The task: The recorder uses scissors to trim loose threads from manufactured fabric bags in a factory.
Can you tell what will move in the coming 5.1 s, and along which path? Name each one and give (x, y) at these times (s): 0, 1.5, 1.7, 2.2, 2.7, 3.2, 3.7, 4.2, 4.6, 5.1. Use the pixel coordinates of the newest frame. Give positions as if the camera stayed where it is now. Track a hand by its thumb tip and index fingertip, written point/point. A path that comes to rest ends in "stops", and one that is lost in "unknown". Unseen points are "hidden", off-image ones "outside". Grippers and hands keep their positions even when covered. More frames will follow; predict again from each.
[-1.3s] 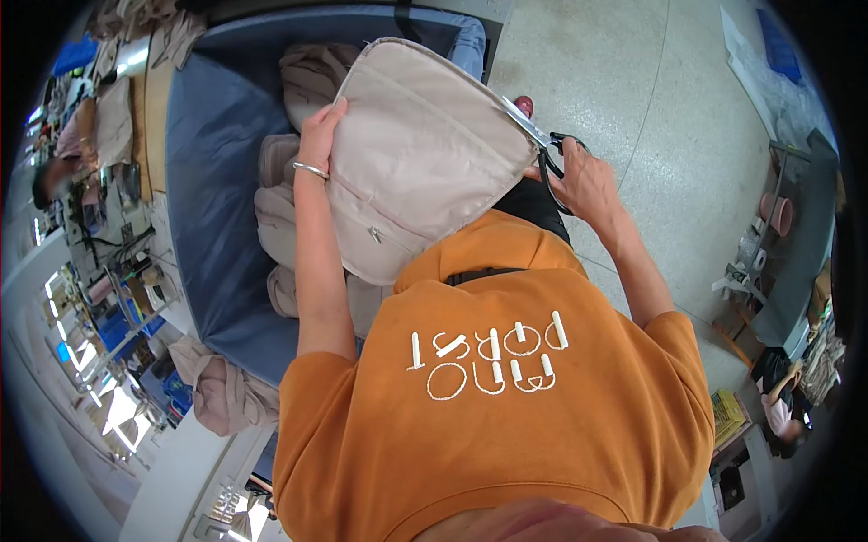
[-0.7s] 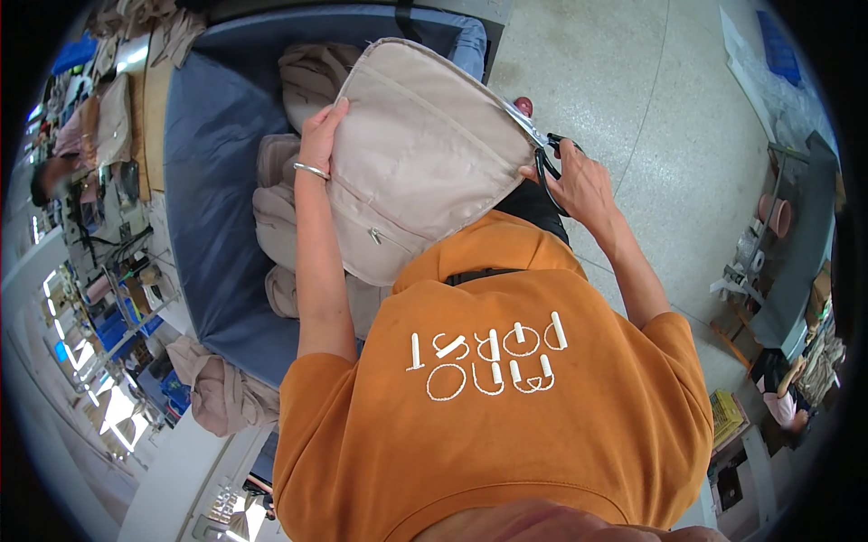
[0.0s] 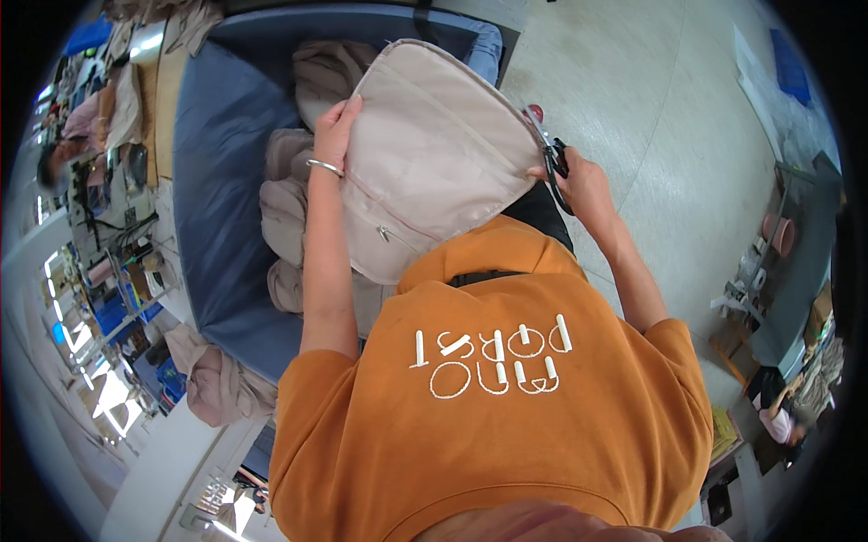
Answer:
black-handled scissors: (549, 149) (567, 118) (555, 72) (570, 126) (548, 130) (546, 129) (540, 122) (539, 111) (548, 110) (574, 50)
beige fabric bag: (431, 156) (412, 134) (454, 132) (458, 150) (455, 151) (453, 148) (453, 143) (451, 137) (447, 134) (258, 125)
left hand: (360, 101)/(367, 108) (405, 33)/(400, 31) (497, 50)/(496, 40) (490, 62)/(482, 61) (487, 62)/(480, 60) (488, 62)/(482, 60) (487, 54)/(484, 52) (374, 72)/(359, 68) (373, 72)/(372, 75) (194, 97)/(196, 97)
right hand: (528, 171)/(565, 170) (532, 134)/(558, 129) (540, 91)/(562, 85) (557, 137)/(584, 123) (530, 155)/(571, 147) (528, 147)/(565, 144) (523, 139)/(559, 141) (522, 131)/(557, 128) (531, 119)/(556, 122) (572, 51)/(558, 65)

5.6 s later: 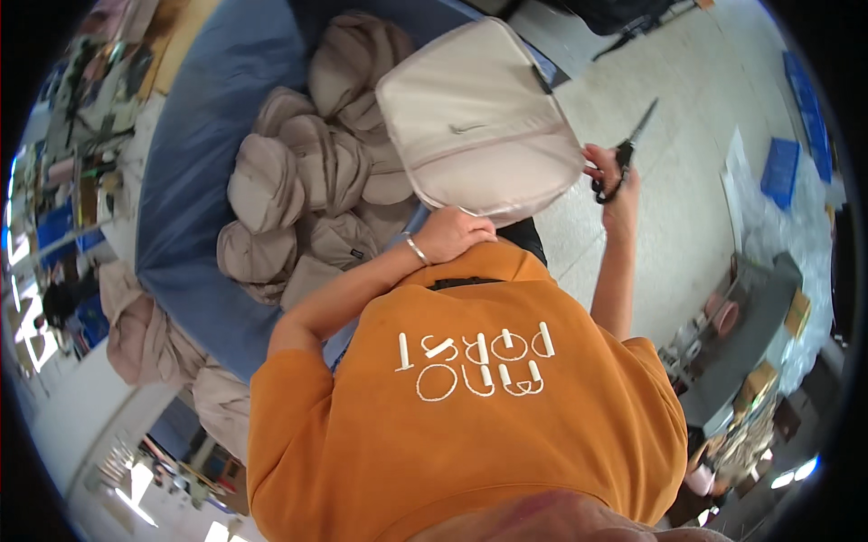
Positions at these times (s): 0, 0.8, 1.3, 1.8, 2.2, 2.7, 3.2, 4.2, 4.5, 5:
black-handled scissors: (625, 149) (562, 201) (546, 167) (536, 153) (532, 155) (540, 148) (534, 149) (629, 165) (601, 183) (562, 207)
beige fabric bag: (477, 125) (465, 157) (466, 155) (470, 153) (471, 154) (466, 152) (447, 143) (471, 89) (488, 99) (465, 147)
left hand: (493, 243)/(490, 244) (518, 86)/(527, 78) (513, 87)/(507, 83) (512, 89)/(506, 86) (509, 82)/(507, 79) (484, 51)/(485, 40) (365, 141)/(345, 135) (510, 69)/(504, 59) (575, 61)/(570, 57) (524, 82)/(528, 73)
right hand: (603, 153)/(604, 157) (537, 213)/(551, 209) (534, 177)/(554, 184) (527, 164)/(546, 174) (525, 164)/(543, 176) (525, 162)/(549, 169) (520, 160)/(537, 171) (607, 159)/(603, 154) (576, 182)/(576, 183) (546, 204)/(538, 206)

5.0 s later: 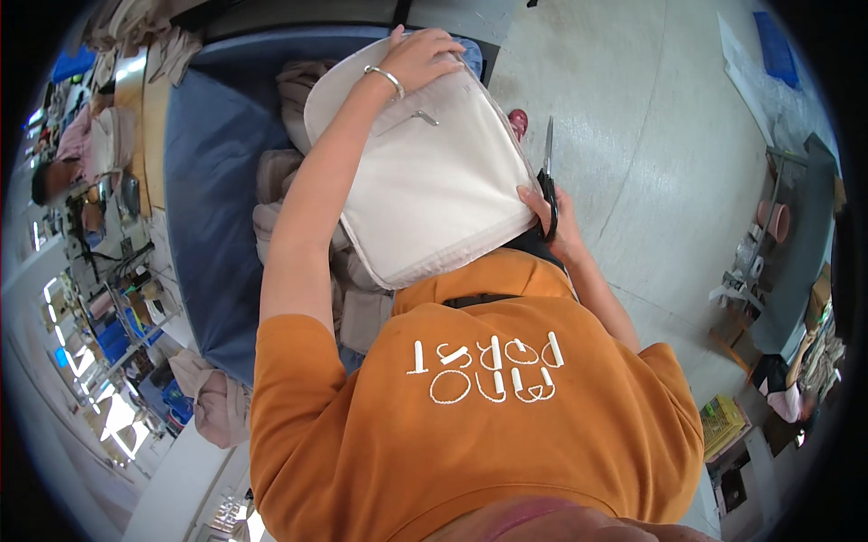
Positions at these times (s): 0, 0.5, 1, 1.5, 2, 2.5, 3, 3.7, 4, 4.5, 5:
black-handled scissors: (547, 180) (543, 169) (525, 159) (524, 150) (515, 137) (549, 152) (571, 171) (554, 211) (555, 178) stops
beige fabric bag: (423, 160) (431, 165) (430, 164) (429, 163) (429, 163) (432, 161) (431, 161) (441, 160) stops
left hand: (454, 67)/(457, 54) (454, 62)/(447, 59) (453, 62)/(442, 57) (451, 63)/(442, 59) (453, 64)/(445, 64) (378, 98)/(351, 75) (381, 217)/(376, 209) (430, 233)/(443, 229) (438, 232)/(452, 231) (442, 233)/(456, 233) (442, 234)/(458, 237)
right hand: (526, 186)/(523, 188) (524, 186)/(554, 181) (507, 176)/(542, 174) (506, 164)/(540, 167) (496, 151)/(529, 160) (526, 164)/(549, 173) (546, 187)/(555, 181) (537, 213)/(541, 226) (533, 181)/(549, 200) (533, 181)/(548, 204) (532, 181)/(542, 211)

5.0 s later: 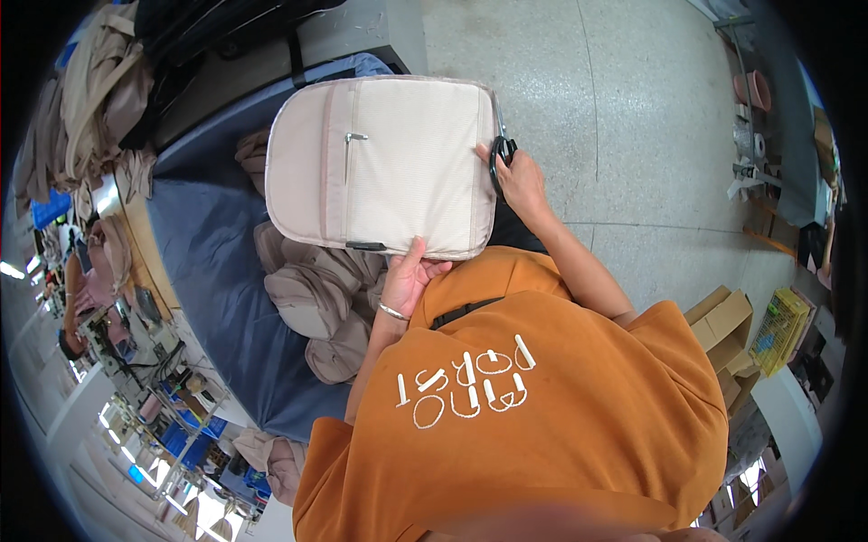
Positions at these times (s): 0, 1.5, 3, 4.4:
black-handled scissors: (500, 142) (519, 124) (514, 74) (448, 86)
beige fabric bag: (382, 165) (382, 164) (364, 165) (374, 262)
left hand: (414, 238)/(433, 235) (396, 240)/(412, 230) (367, 226)/(365, 206) (422, 301)/(427, 281)
right hand: (480, 153)/(507, 177) (508, 143)/(535, 130) (507, 89)/(525, 92) (451, 113)/(448, 104)

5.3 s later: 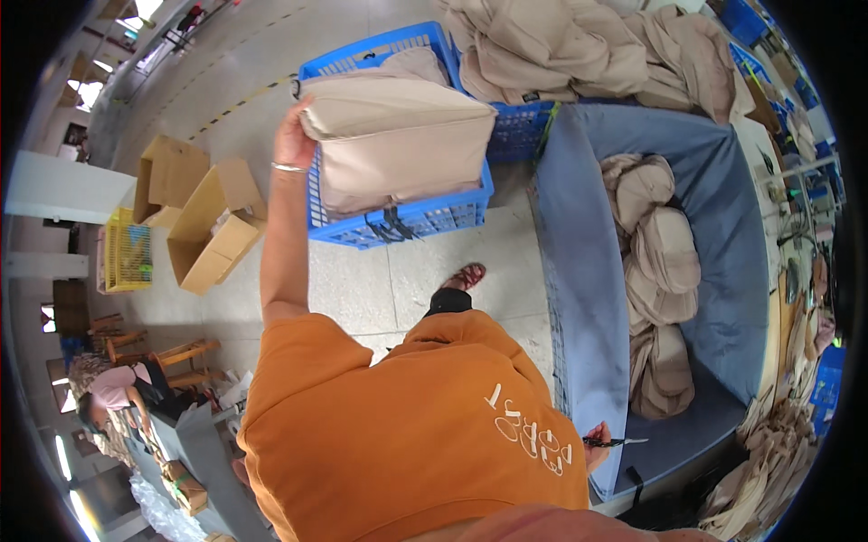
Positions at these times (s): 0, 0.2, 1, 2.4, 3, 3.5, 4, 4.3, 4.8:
black-handled scissors: (608, 442) (619, 392) (580, 437) (603, 462) (622, 469) (547, 487) (595, 481) (564, 482) (570, 471)
beige fabric bag: (397, 135) (340, 89) (354, 99) hidden hidden hidden hidden hidden hidden
beige fabric bag: hidden hidden hidden (621, 366) (678, 417) (602, 428) (608, 429) stops
left hand: (303, 101)/(319, 96) (262, 73)/(272, 72) (406, 207)/(402, 196) (618, 359)/(612, 359) (692, 388)/(689, 390) (557, 400)/(546, 396) (549, 394)/(540, 390) stops
right hand: (606, 426)/(605, 424) (618, 373)/(619, 376) (564, 426)/(568, 431) (598, 459)/(602, 466) (628, 459)/(617, 463) (554, 483)/(545, 473) (596, 474)/(587, 480) (570, 474)/(553, 475) (574, 465)/(553, 471)

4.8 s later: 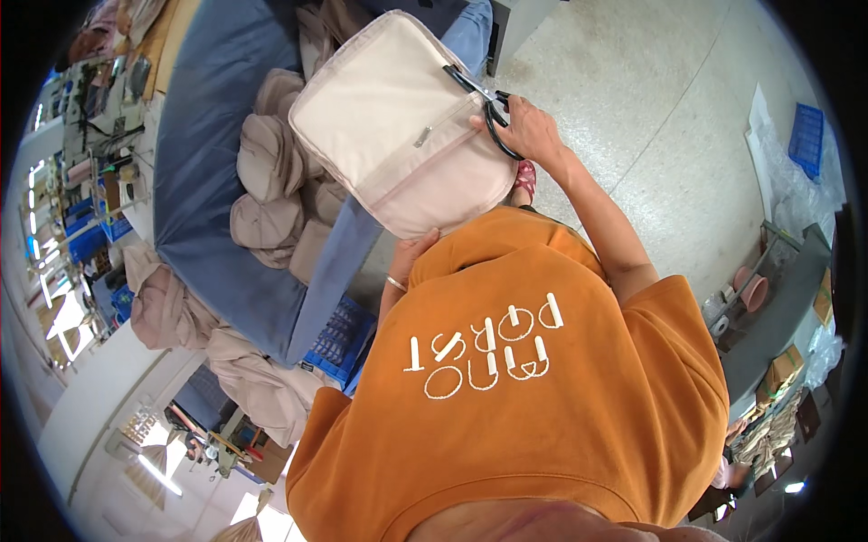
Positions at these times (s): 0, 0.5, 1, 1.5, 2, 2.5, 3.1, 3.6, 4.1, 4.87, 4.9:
black-handled scissors: (491, 102) (489, 106) (480, 97) (466, 80) (463, 78) (459, 73) (443, 59) (432, 25) (415, 78) (453, 114) (454, 115)
beige fabric bag: (404, 125) (402, 125) (400, 126) (399, 126) (401, 126) (399, 129) (395, 135) (394, 140) (353, 191) (358, 173) (358, 174)
left hand: (434, 231)/(438, 235) (434, 229)/(438, 233) (437, 230)/(441, 229) (438, 229)/(443, 228) (440, 230)/(444, 229) (439, 234)/(444, 231) (438, 238)/(444, 236) (432, 237)/(439, 238) (362, 285)/(363, 296) (364, 131)/(357, 124) (382, 92)/(373, 80)
right hand: (476, 120)/(513, 112) (473, 123)/(511, 123) (466, 110)/(504, 110) (449, 93)/(489, 88) (449, 93)/(493, 89) (441, 88)/(485, 81) (425, 73)/(468, 63) (421, 45)/(445, 41) (394, 104)/(416, 97) (432, 124)/(442, 114) (433, 124)/(443, 113)

